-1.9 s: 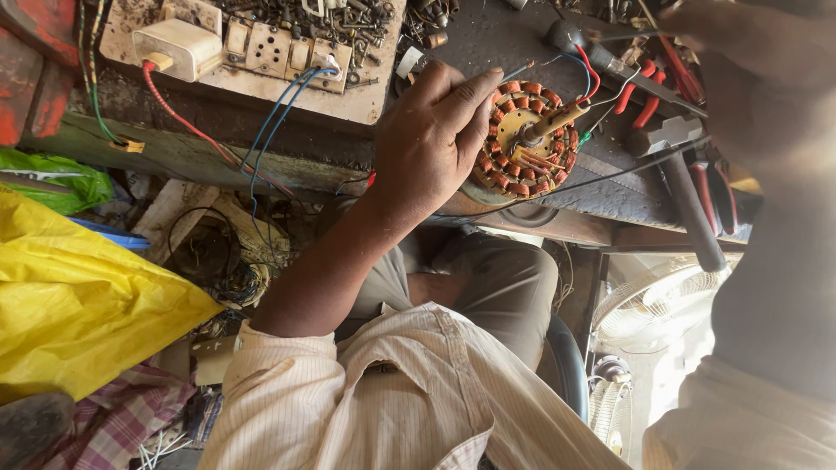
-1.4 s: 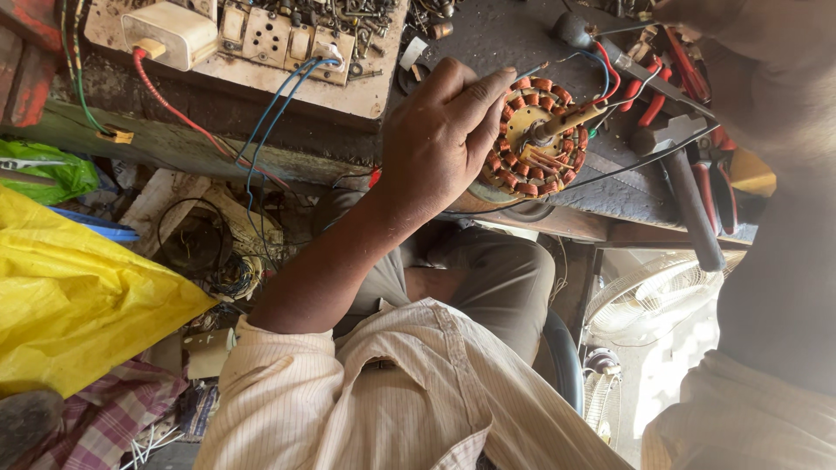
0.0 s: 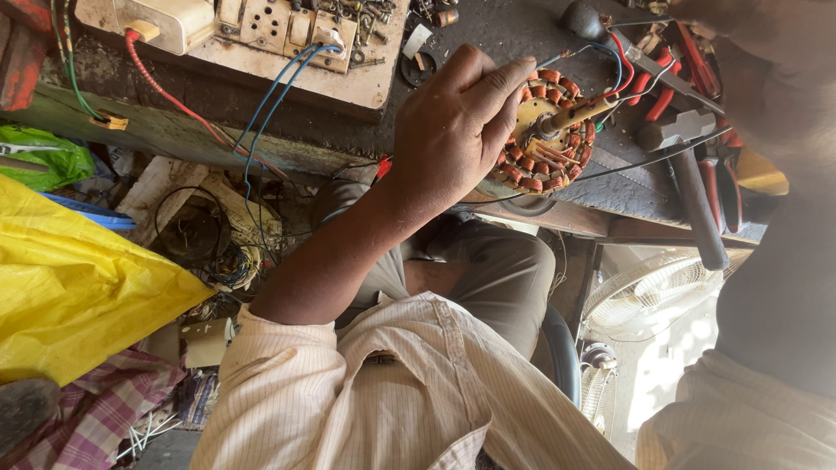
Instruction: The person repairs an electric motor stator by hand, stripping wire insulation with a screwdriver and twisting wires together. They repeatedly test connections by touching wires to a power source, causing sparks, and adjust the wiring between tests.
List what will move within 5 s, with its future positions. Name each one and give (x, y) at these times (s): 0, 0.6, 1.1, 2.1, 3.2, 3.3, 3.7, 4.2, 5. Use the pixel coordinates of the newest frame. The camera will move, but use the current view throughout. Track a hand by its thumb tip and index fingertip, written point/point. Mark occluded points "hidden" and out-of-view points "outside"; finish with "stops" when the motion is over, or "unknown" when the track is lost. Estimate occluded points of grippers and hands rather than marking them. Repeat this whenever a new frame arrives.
blue test lead wire: (549, 61) (547, 62) (561, 100) (586, 121) (597, 159) (595, 161) (572, 145) (559, 105) (538, 155)
blue test lead wire: (640, 22) (642, 20) (651, 15) (673, 3) (666, 51) (694, 41) hidden hidden hidden
left hand: (518, 94)/(529, 60) (518, 93)/(526, 62) (534, 127)/(538, 103) (574, 138)/(568, 131) (629, 110)/(578, 124) (632, 109)/(579, 124) (629, 102)/(568, 115) (619, 82)/(555, 112) (574, 96)/(537, 126)
right hand: (688, 77)/(674, 68) (697, 73)/(690, 65) (757, 162)/(751, 155) (692, 58)/(684, 44) (669, 110)/(672, 103) (679, 101)/(688, 86) (645, 77)/(667, 57) (646, 92)/(659, 92) (649, 71)/(646, 87)

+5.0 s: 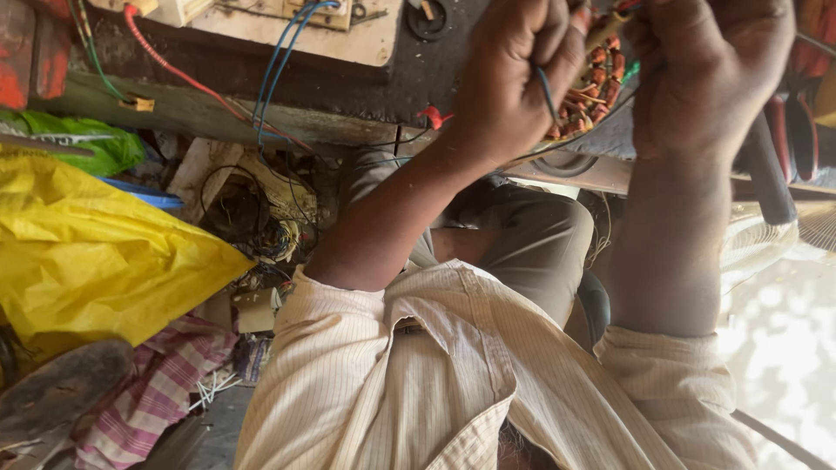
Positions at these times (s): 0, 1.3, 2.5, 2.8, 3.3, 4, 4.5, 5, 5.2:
blue test lead wire: (545, 89) (529, 86) (592, 33) (613, 33) (618, 68) (605, 58) (571, 58) (571, 140) (564, 128)
blue test lead wire: hidden hidden hidden hidden hidden hidden (759, 94) (678, 180) (661, 179)
left hand: (583, 14)/(541, 54) (564, 19)/(539, 36) (604, 46)/(606, 31) (630, 31)/(616, 15) (604, 65)/(607, 60) (592, 66)/(594, 61) (599, 81)/(576, 79) (588, 126)/(592, 110) (581, 126)/(593, 89)
right hand: outside outside (658, 11)/outside (697, 19)/(672, 12) (730, 43)/(708, 49) (705, 15)/(702, 30) (740, 135)/(741, 137) (669, 212)/(677, 209) (658, 215)/(664, 211)

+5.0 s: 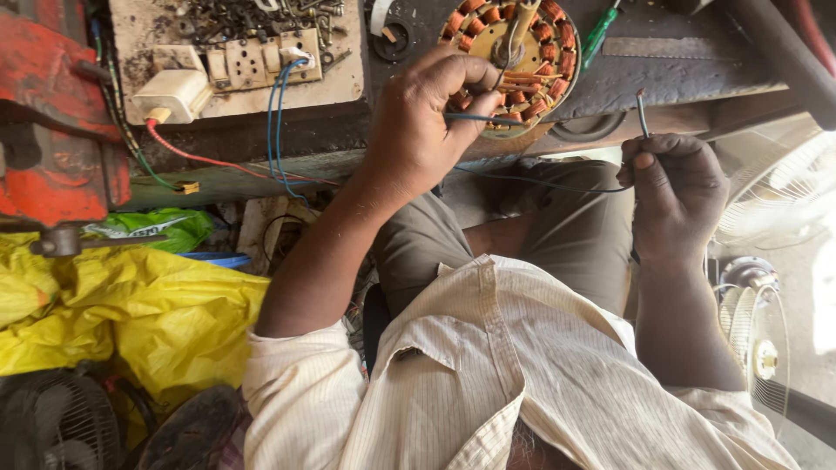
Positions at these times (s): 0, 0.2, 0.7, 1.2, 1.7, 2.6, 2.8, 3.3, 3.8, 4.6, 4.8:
blue test lead wire: (481, 119) (467, 110) (437, 134) (460, 149) (460, 144) (473, 131) (475, 130) (479, 128) (482, 128) (488, 126) (489, 123)
blue test lead wire: (643, 117) (622, 122) (615, 145) (589, 134) (576, 121) (567, 121) (565, 120) (566, 122) (568, 119) stops
left hand: (494, 99)/(488, 84) (486, 102)/(478, 65) (422, 164)/(412, 157) (448, 175)/(439, 169) (445, 170)/(436, 165) (460, 154)/(447, 147) (461, 152)/(449, 147) (463, 151)/(451, 147) (467, 152)/(456, 146) (473, 148)/(461, 142) (474, 148)/(463, 142)
right hand: (643, 155)/(651, 149) (631, 162)/(636, 155) (630, 179)/(638, 166) (612, 165)/(618, 153) (596, 150)/(603, 143) (584, 147)/(592, 140) (586, 147)/(592, 139) (587, 146)/(592, 138) (589, 147)/(594, 138) (590, 147)/(592, 130) (589, 146)/(593, 128)

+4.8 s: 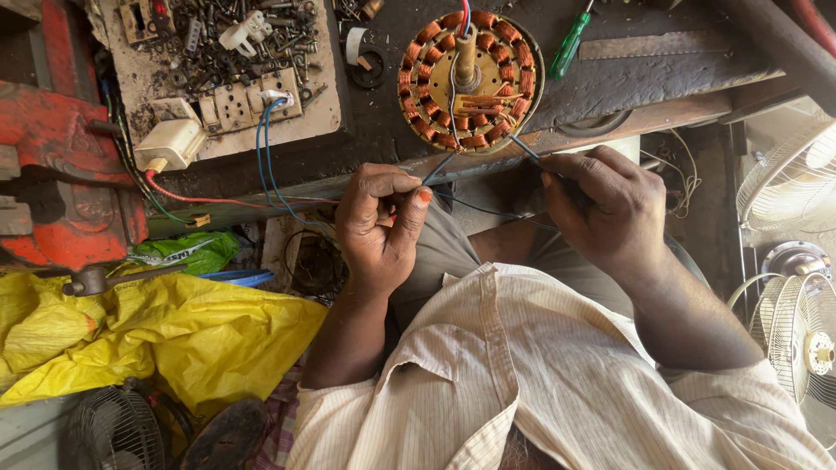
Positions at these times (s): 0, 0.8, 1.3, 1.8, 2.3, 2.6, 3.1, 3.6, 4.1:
blue test lead wire: (438, 168) (422, 179) (418, 180) (384, 179) (332, 159) (341, 140) (339, 141) (329, 103) (366, 28)
left hand: (426, 193)/(413, 189) (410, 199)/(396, 196) (408, 201)/(393, 197) (371, 204)/(359, 200) (325, 182)/(311, 179) (333, 163)/(320, 159) (331, 162)/(319, 157) (323, 130)/(310, 127) (364, 64)/(352, 66)

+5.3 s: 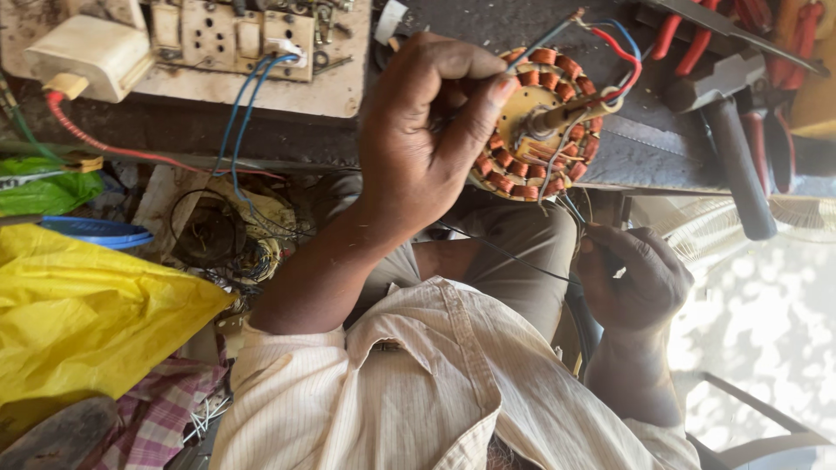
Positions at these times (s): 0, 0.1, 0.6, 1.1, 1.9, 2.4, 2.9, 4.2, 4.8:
blue test lead wire: (538, 43) (539, 43) (543, 42) (540, 44) (543, 56) (484, 240) (462, 214) (435, 208) (438, 210)
blue test lead wire: (573, 215) (576, 213) (573, 210) (572, 210) (571, 214) (528, 240) (482, 267) (462, 266) (462, 265)
hacksaw blade piece: (648, 137) (648, 137) (648, 137) (648, 137) (648, 137) (648, 137) (648, 137) (617, 165) (585, 150)
left hand: (505, 80)/(493, 82) (505, 83)/(493, 88) (507, 83)/(497, 82) (504, 83)/(492, 79) (509, 90)/(502, 92) (482, 270)/(496, 261) (461, 244)/(466, 248) (436, 238)/(443, 242) (440, 239)/(448, 244)
right hand: (590, 235)/(596, 226) (594, 236)/(600, 228) (588, 236)/(597, 226) (585, 235)/(592, 221) (586, 240)/(594, 228) (529, 282)/(556, 278) (612, 188)/(644, 157) (646, 169)/(666, 158) (630, 164)/(635, 152)

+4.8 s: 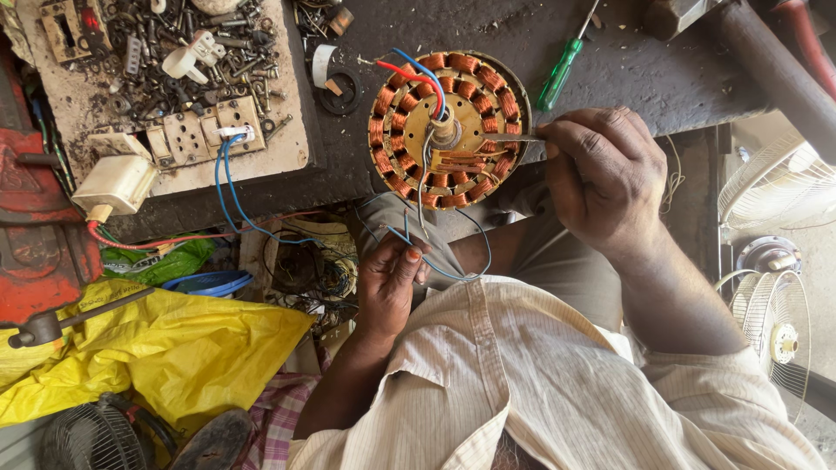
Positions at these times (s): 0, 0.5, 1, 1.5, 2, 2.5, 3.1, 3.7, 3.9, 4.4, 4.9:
blue test lead wire: (406, 227) (406, 228) (406, 227) (407, 226) (409, 225) (411, 231) (361, 244) (409, 260) (297, 216) (326, 90) (341, 82)
blue test lead wire: (441, 272) (441, 271) (438, 269) (439, 269) (441, 269) (444, 273) (403, 283) (475, 228) (503, 207) (579, 149) (552, 124)
hacksaw blade piece: (515, 137) (516, 111) (511, 112) (509, 105) (502, 105) (502, 111) (597, 72) (628, 75) stops
left hand: (412, 254)/(425, 255) (414, 252)/(426, 257) (412, 252)/(426, 256) (414, 253)/(427, 255) (416, 254)/(430, 257) (418, 257)/(431, 261) (375, 273)/(387, 264) (407, 281)/(397, 253) (294, 233)/(259, 221) (331, 131)/(303, 106) (341, 125)/(320, 105)
right hand: (554, 142)/(547, 131) (570, 108)/(557, 99) (562, 110)/(546, 104) (569, 100)/(548, 94) (561, 101)/(543, 94) (558, 108)/(536, 98) (629, 98)/(633, 63) (510, 275)/(503, 262) (633, 208)/(631, 192) (600, 177)/(608, 169) (587, 138)/(585, 131)

